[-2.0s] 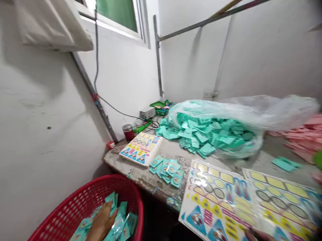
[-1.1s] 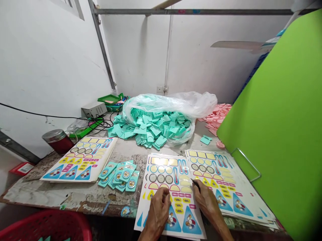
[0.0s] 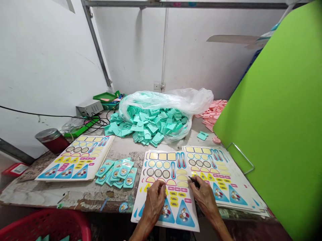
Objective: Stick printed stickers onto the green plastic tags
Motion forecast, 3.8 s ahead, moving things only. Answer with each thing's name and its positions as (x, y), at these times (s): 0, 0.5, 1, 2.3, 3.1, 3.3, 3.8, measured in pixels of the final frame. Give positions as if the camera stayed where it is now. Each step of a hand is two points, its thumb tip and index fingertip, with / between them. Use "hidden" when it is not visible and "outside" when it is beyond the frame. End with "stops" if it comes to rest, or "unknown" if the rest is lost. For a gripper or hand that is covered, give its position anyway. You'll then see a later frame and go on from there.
black tweezers: (195, 181) (193, 183) (193, 183) (162, 138) (177, 160) (185, 173) (194, 178)
green plastic tag: hidden hidden hidden (158, 138) (171, 171) (172, 180) (175, 184)
green plastic tag: hidden hidden hidden hidden hidden (175, 172) (178, 179)
right hand: (189, 179)/(190, 183) (189, 182)/(189, 185) (189, 181)/(189, 183) (158, 139)/(159, 143) (174, 166)/(173, 169) (177, 171)/(177, 171) (188, 173)/(187, 175)

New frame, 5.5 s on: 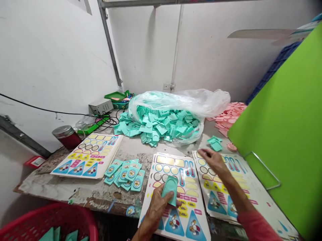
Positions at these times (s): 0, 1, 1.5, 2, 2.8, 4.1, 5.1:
black tweezers: (207, 153) (210, 215) (230, 206) (254, 193) (199, 193) stops
printed sticker sheet: (174, 193) (174, 193) (184, 190) (228, 184) (233, 186) stops
green plastic tag: (170, 190) (165, 199) (166, 201) (173, 198) (181, 194) (182, 199) (183, 201)
left hand: (176, 189)/(176, 188) (169, 191)/(173, 195) (171, 192)/(171, 195) (178, 189)/(179, 195) (186, 184)/(185, 188) (175, 184)/(181, 186) (184, 188)/(187, 194)
right hand: (197, 152)/(199, 155) (199, 215)/(203, 206) (221, 198)/(219, 201) (244, 189)/(248, 187) (196, 191)/(197, 194) (188, 188)/(193, 192) (187, 189)/(194, 192)

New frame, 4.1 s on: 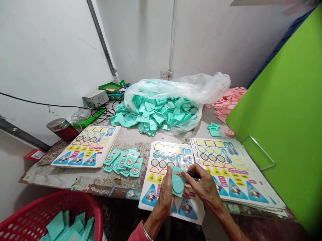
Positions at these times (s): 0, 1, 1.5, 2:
black tweezers: (194, 175) (192, 175) (184, 159) (179, 159)
green plastic tag: (178, 182) (179, 184) (165, 167) (163, 163)
left hand: (171, 168)/(178, 171) (179, 172)/(183, 177) (168, 157)/(167, 162) (165, 154)/(165, 158)
right hand: (184, 172)/(189, 176) (183, 173)/(190, 175) (182, 157)/(183, 158) (177, 156)/(178, 158)

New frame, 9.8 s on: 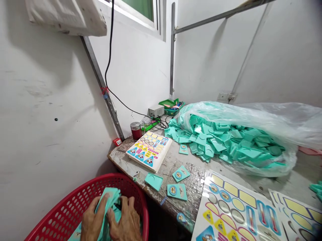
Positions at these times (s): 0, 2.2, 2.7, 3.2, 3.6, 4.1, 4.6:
black tweezers: hidden hidden hidden (257, 164) outside outside outside
green plastic tag: hidden hidden hidden (246, 158) (235, 220) (211, 216) (265, 238)

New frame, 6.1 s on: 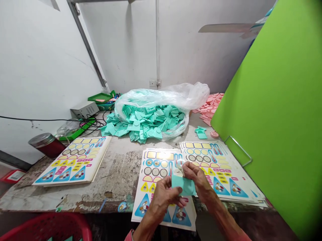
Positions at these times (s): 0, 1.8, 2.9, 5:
black tweezers: hidden (186, 184) (163, 160) (164, 170)
green plastic tag: (183, 186) (172, 199) (148, 170) hidden
left hand: (185, 187)/(181, 186) (167, 181)/(168, 179) (149, 161)/(151, 165) unknown
right hand: (182, 167)/(186, 174) (176, 184)/(182, 184) (163, 159)/(164, 161) (156, 173)/(163, 171)

